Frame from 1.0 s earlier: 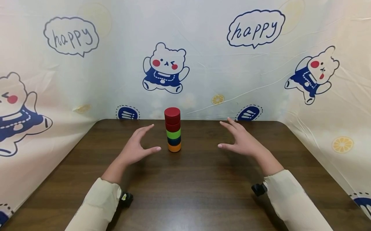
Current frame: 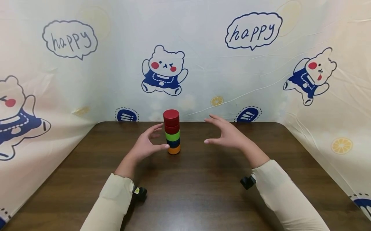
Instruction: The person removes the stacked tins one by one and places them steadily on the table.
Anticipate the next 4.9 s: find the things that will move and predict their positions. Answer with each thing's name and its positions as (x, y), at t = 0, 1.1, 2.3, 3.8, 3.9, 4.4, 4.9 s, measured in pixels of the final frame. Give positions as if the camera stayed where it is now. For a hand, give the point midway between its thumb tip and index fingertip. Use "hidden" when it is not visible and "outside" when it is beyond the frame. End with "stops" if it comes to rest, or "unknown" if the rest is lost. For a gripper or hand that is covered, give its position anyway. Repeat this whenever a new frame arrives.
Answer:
red round tin: (171, 117) (171, 117) (171, 117) (175, 117) (176, 117) (180, 120) (184, 123)
right hand: (199, 131) (177, 120) (167, 117) (171, 117) (172, 117) (175, 121) (181, 125)

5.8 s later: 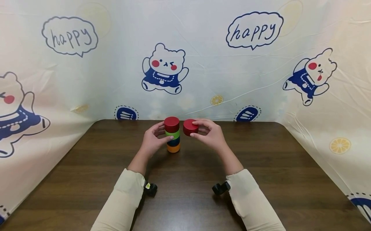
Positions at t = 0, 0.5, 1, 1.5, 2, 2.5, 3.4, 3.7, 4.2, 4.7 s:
red round tin: (191, 127) (194, 129) (196, 130) (197, 133) (199, 137) (200, 140) (202, 142) stops
right hand: (187, 129) (190, 130) (192, 132) (194, 135) (195, 138) (196, 141) (198, 144) (197, 142) (198, 134) (194, 130)

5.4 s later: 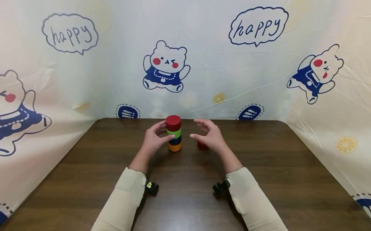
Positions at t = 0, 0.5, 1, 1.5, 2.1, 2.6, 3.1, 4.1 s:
red round tin: (173, 123) (173, 123) (173, 123) (173, 123) (175, 123) (178, 123) (182, 124) (187, 126)
right hand: (187, 128) (182, 123) (177, 120) (173, 120) (170, 122) (173, 123) (178, 124) (184, 126)

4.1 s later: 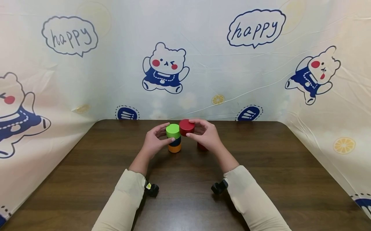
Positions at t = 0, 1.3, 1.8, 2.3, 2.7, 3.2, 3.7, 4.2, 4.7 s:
red round tin: (187, 127) (199, 131) (203, 132) (208, 133) (211, 132) (215, 133) (218, 134) (219, 140) (220, 143)
right hand: (183, 127) (197, 131) (200, 132) (205, 133) (208, 133) (212, 133) (215, 135) (215, 141) (216, 142)

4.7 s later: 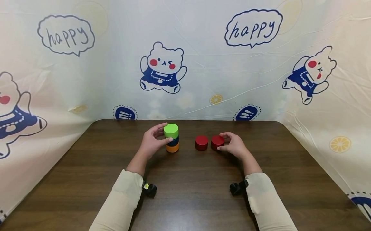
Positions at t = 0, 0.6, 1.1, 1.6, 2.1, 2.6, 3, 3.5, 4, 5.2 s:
right hand: (214, 142) (213, 140) (212, 135) (208, 134) (201, 135) (194, 136) (187, 135) (182, 132) (175, 130) (167, 131)

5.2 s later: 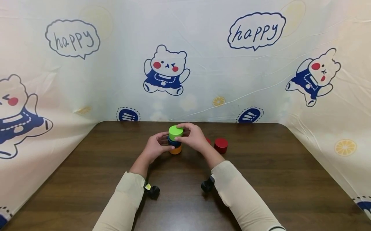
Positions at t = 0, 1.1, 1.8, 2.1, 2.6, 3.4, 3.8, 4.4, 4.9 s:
green round tin: (176, 132) (184, 133) (192, 134) (195, 134) (200, 135) (209, 135) (213, 136) (221, 136) (227, 137)
right hand: (170, 133) (178, 134) (187, 135) (190, 135) (195, 135) (204, 136) (208, 136) (217, 136) (223, 136)

